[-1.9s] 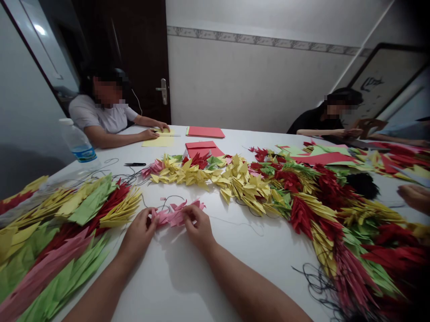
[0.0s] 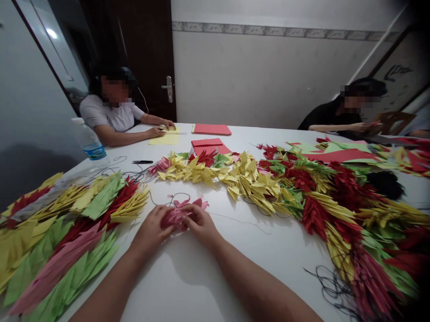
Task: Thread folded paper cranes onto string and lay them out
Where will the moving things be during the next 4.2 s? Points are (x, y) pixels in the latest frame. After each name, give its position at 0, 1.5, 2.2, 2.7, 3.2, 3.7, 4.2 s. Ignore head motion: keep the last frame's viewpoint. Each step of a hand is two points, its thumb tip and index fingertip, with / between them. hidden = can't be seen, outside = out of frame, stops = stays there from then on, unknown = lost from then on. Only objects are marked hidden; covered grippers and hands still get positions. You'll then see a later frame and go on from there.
left hand: (176, 223)/(175, 209) (174, 224)/(177, 216) (170, 225)/(169, 218) (177, 223)/(181, 212) (169, 216)/(170, 215) (185, 217)/(180, 208) (180, 216)/(180, 215)
right hand: (182, 218)/(180, 212) (180, 223)/(176, 220) (193, 213)/(194, 216) (190, 218)/(191, 220) (217, 196)/(216, 198) (212, 211)/(209, 214) (189, 210)/(189, 196)

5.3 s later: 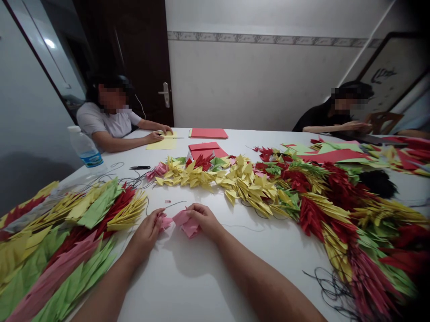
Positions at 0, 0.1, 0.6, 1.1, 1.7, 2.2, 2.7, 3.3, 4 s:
left hand: (161, 218)/(164, 211) (163, 219)/(165, 213) (162, 226)/(166, 217) (162, 220)/(162, 214) (164, 226)/(170, 217) (168, 220)/(169, 220) (164, 223)/(163, 220) (174, 226)/(168, 213) (173, 222)/(170, 215)
right hand: (186, 212)/(189, 216) (188, 209)/(190, 214) (188, 205)/(190, 209) (190, 205)/(192, 209) (188, 205)/(193, 211) (187, 206)/(191, 213) (185, 209)/(188, 219) (183, 210)/(187, 221) (176, 227)/(177, 214)

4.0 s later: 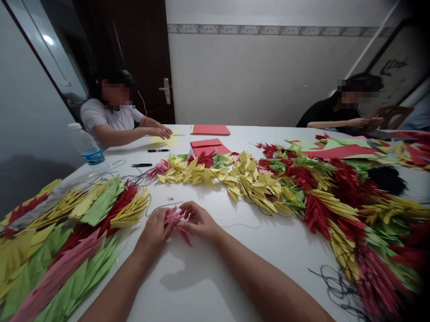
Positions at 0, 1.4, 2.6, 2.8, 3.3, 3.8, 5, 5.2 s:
bunch of pink folded paper cranes: (176, 220) (169, 222) (165, 219) (161, 222) (173, 223) (177, 216) (176, 215) (177, 212)
left hand: (176, 219)/(173, 213) (172, 223)/(172, 214) (160, 217)/(164, 202) (156, 242)/(155, 208) (173, 234)/(174, 218) (176, 229)/(174, 219) (177, 223)/(174, 210) (174, 217)/(174, 211)
right hand: (179, 224)/(179, 211) (203, 193)/(206, 198) (199, 199)/(203, 202) (199, 198)/(203, 202) (197, 199)/(201, 203) (183, 215)/(187, 214) (184, 215)/(185, 217) (181, 213)/(185, 215)

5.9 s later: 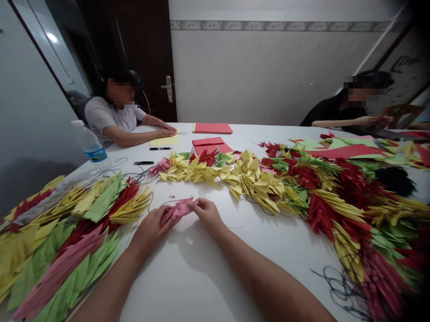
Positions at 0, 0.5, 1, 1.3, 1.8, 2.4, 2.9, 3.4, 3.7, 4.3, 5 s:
bunch of pink folded paper cranes: (177, 211) (176, 214) (177, 216) (175, 216) (177, 219) (176, 218) (173, 219) (171, 220) (174, 216) (176, 217) (175, 224)
left hand: (175, 216)/(173, 210) (178, 221)/(175, 204) (181, 221)/(178, 207) (180, 221)/(176, 209) (180, 224)/(177, 213) (179, 224)/(177, 213) (167, 215)/(162, 198) (171, 235)/(169, 215) (174, 225)/(173, 212) (172, 226)/(172, 217) (182, 234)/(175, 216)
right hand: (188, 202)/(194, 209) (183, 207)/(189, 214) (195, 195)/(203, 195) (214, 184)/(222, 187) (226, 177)/(229, 178) (185, 208)/(189, 221) (182, 214)/(185, 220) (186, 208)/(187, 213) (189, 204)/(192, 211) (188, 208)/(193, 215) (182, 217)/(185, 222)

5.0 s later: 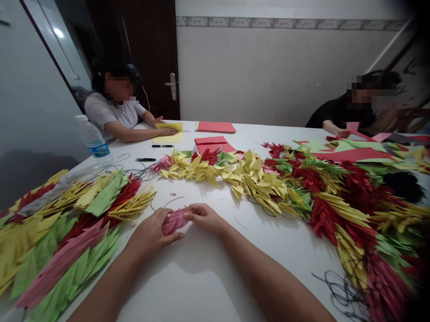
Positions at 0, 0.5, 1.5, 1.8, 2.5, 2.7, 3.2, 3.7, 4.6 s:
bunch of pink folded paper cranes: (175, 221) (177, 221) (182, 226) (182, 228) (159, 230) (160, 229) (160, 229) (163, 227) hidden
left hand: (182, 232)/(175, 213) (183, 226)/(176, 210) (183, 229)/(177, 231) (188, 232)/(177, 232) (165, 206)/(163, 221) (163, 207)/(161, 220) (167, 208)/(166, 218) (162, 205)/(166, 214) unknown
right hand: (183, 214)/(186, 219) (178, 216)/(184, 221) (200, 200)/(208, 214) (206, 194)/(215, 208) (204, 197)/(215, 210) (204, 196)/(215, 208) stops

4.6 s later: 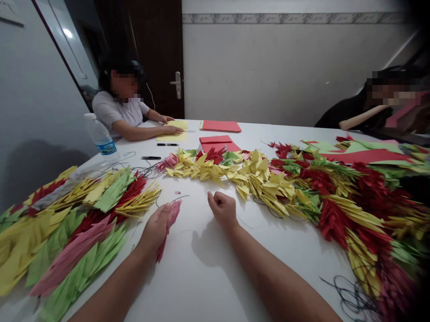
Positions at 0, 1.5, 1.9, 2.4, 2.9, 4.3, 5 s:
bunch of pink folded paper cranes: hidden (197, 230) (191, 236) (202, 234) (201, 234) (190, 249) (171, 247)
right hand: (210, 193)/(221, 206) (169, 116)/(224, 144) (186, 117)/(219, 146) (187, 114)/(218, 147) (173, 119)/(204, 153) (158, 140)/(175, 153) (210, 164)/(226, 178)

